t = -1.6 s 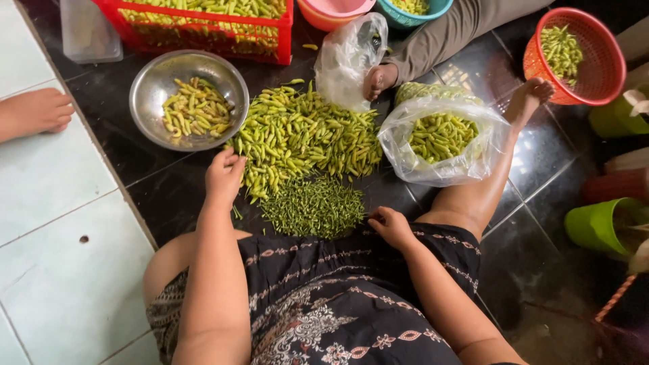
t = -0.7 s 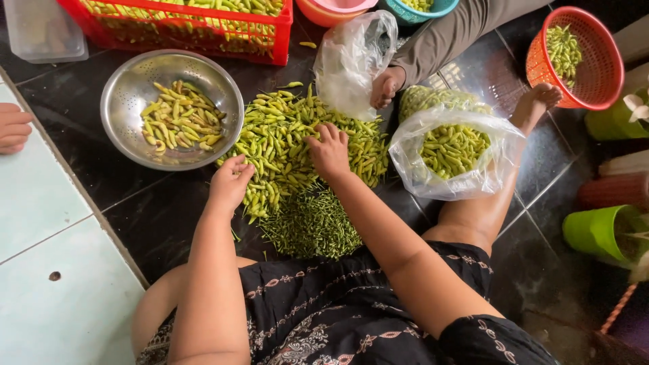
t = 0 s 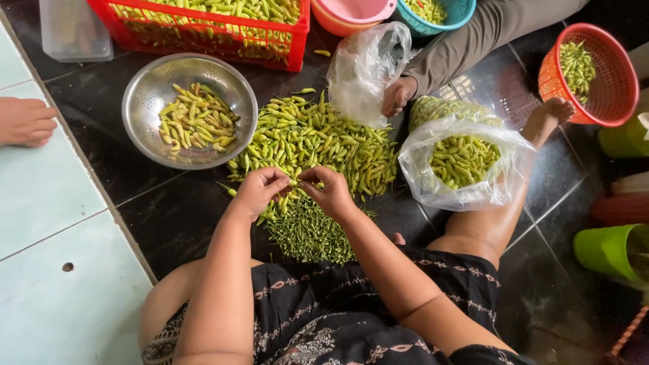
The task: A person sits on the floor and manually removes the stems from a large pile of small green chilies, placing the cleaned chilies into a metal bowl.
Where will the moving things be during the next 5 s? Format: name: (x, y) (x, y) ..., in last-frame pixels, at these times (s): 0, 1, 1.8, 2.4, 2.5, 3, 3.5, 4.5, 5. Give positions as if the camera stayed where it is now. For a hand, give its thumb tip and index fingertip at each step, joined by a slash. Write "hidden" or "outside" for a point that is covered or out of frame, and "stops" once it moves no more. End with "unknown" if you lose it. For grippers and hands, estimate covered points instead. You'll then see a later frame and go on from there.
handful of small green chilies: (292, 182) (278, 184) (289, 193) (285, 196) (285, 193) (290, 195) (295, 197) (279, 191) (282, 195)
left hand: (291, 181)/(291, 182) (275, 182)/(279, 180) (294, 193)/(292, 192) (286, 190)/(289, 191) (285, 190)/(289, 188) (289, 187)/(290, 189) (308, 206)/(304, 202) (278, 177)/(285, 180) (290, 182)/(294, 182)
right hand: (298, 186)/(298, 178) (318, 179)/(316, 174) (296, 197)/(302, 198) (320, 214)/(326, 206) (328, 184)/(329, 182) (327, 159)/(327, 162) (311, 194)/(314, 195) (324, 177)/(327, 171) (325, 174)/(328, 173)

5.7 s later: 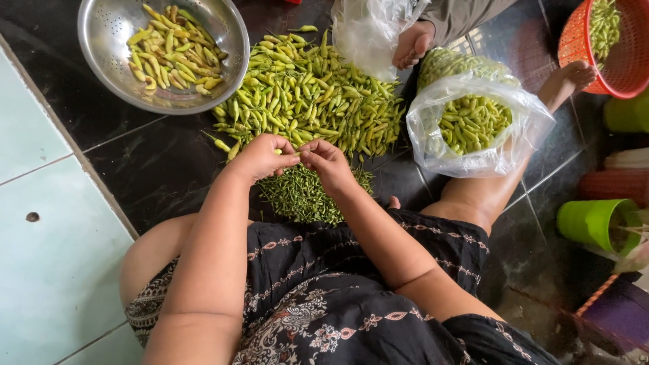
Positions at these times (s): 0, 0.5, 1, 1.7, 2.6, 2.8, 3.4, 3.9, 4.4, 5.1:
handful of small green chilies: (279, 152) (284, 157) (276, 148) (282, 149) (273, 142) (263, 128) (266, 136) (278, 140) (266, 131) (259, 135)
left hand: (297, 160)/(293, 160) (293, 170)/(287, 167) (286, 154)/(289, 152) (285, 158)/(295, 152) (283, 132)/(287, 131) (269, 115)/(273, 112) (285, 130)/(284, 123) (296, 140)/(292, 138) (275, 120)/(276, 118) (265, 109)/(267, 116)
right hand: (301, 153)/(300, 148) (299, 160)/(303, 164) (327, 134)/(326, 132) (319, 141)/(322, 132) (327, 156)/(328, 153) (318, 135)/(321, 134) (318, 130)/(320, 129) (306, 150)/(307, 152) (316, 168)/(318, 166) (292, 127)/(291, 123)

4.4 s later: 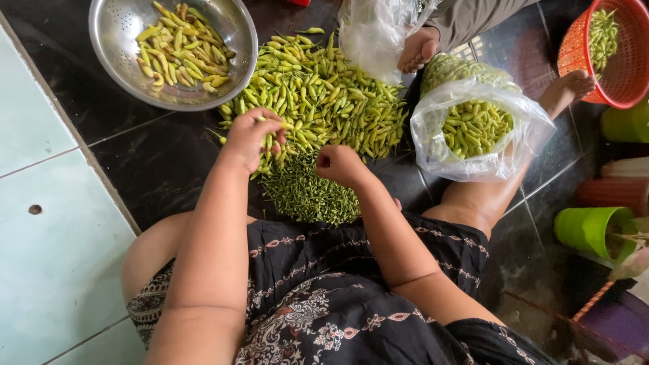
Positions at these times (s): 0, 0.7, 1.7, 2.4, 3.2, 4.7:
handful of small green chilies: (272, 133) (265, 137) (274, 139) (255, 128) (255, 128) (281, 136)
left hand: (281, 122)/(282, 120) (272, 111)/(274, 118) (291, 147)/(286, 147) (261, 113)/(258, 108) (257, 104)/(256, 107) (296, 138)/(293, 141)
right hand: (319, 171)/(321, 169) (297, 130)/(296, 126) (297, 142)/(299, 142) (283, 157)/(282, 153) (279, 147)/(285, 147) (300, 129)/(306, 140)

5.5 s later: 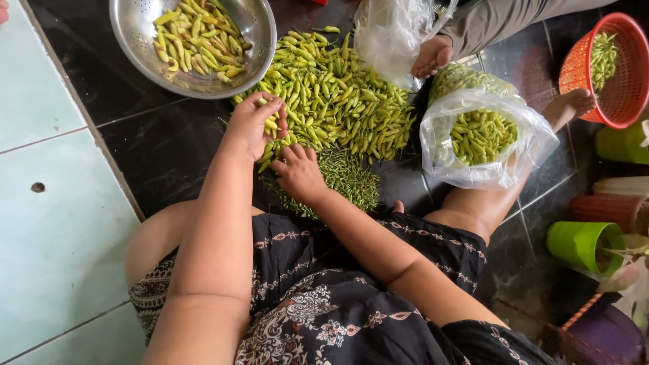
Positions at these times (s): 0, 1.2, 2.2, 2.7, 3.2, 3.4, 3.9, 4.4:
handful of small green chilies: (271, 122) (290, 131) (281, 137) (274, 130) (288, 132) (290, 134) (289, 135) (272, 131)
left hand: (279, 100)/(278, 101) (304, 143)/(302, 135) (304, 131)/(301, 133) (290, 110)/(291, 114) (304, 140)/(302, 134) (306, 144)/(303, 138) (303, 145)/(300, 144) (282, 111)/(284, 112)
right hand: (282, 179)/(278, 165) (315, 128)/(323, 141) (326, 136)/(329, 139) (288, 162)/(287, 159) (314, 136)/(315, 136) (314, 135)/(315, 137) (317, 128)/(322, 135) (282, 163)/(281, 161)

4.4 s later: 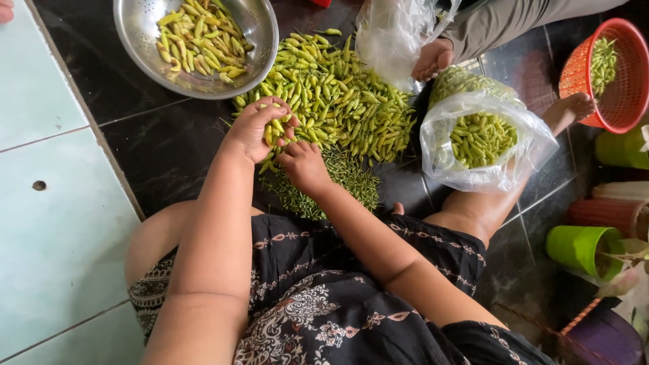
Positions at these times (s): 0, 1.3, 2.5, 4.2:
handful of small green chilies: (275, 129) (291, 135) (282, 125) hidden
left hand: (285, 109)/(287, 110) (303, 144)/(299, 142) (296, 127)/(294, 124) (449, 134)/(444, 135)
right hand: (283, 161)/(283, 160) (320, 127)/(320, 129) (309, 135)/(308, 131) (551, 109)/(547, 113)

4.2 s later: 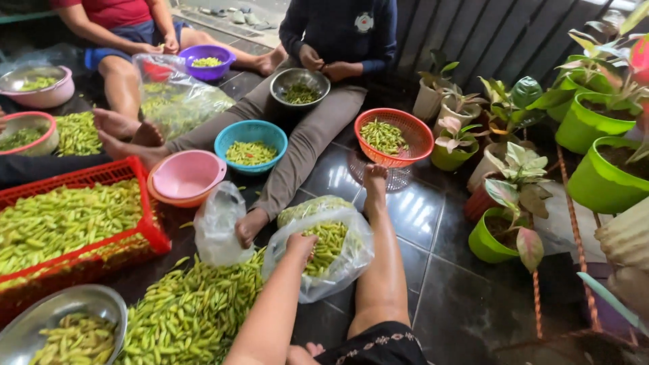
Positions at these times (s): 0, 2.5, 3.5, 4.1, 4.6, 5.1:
single small green chili: hidden hidden (144, 344) (183, 330) (156, 332) (89, 364)
left hand: (316, 238)/(315, 241) (106, 313)/(109, 309) outside/(53, 362) (191, 335)/(187, 334) (160, 332)/(158, 334) outside/(92, 354)
right hand: (373, 167)/(374, 170) (293, 309)/(296, 306) (147, 345)/(150, 340) (178, 323)/(187, 325) (204, 281)/(207, 286) (275, 355)/(275, 337)

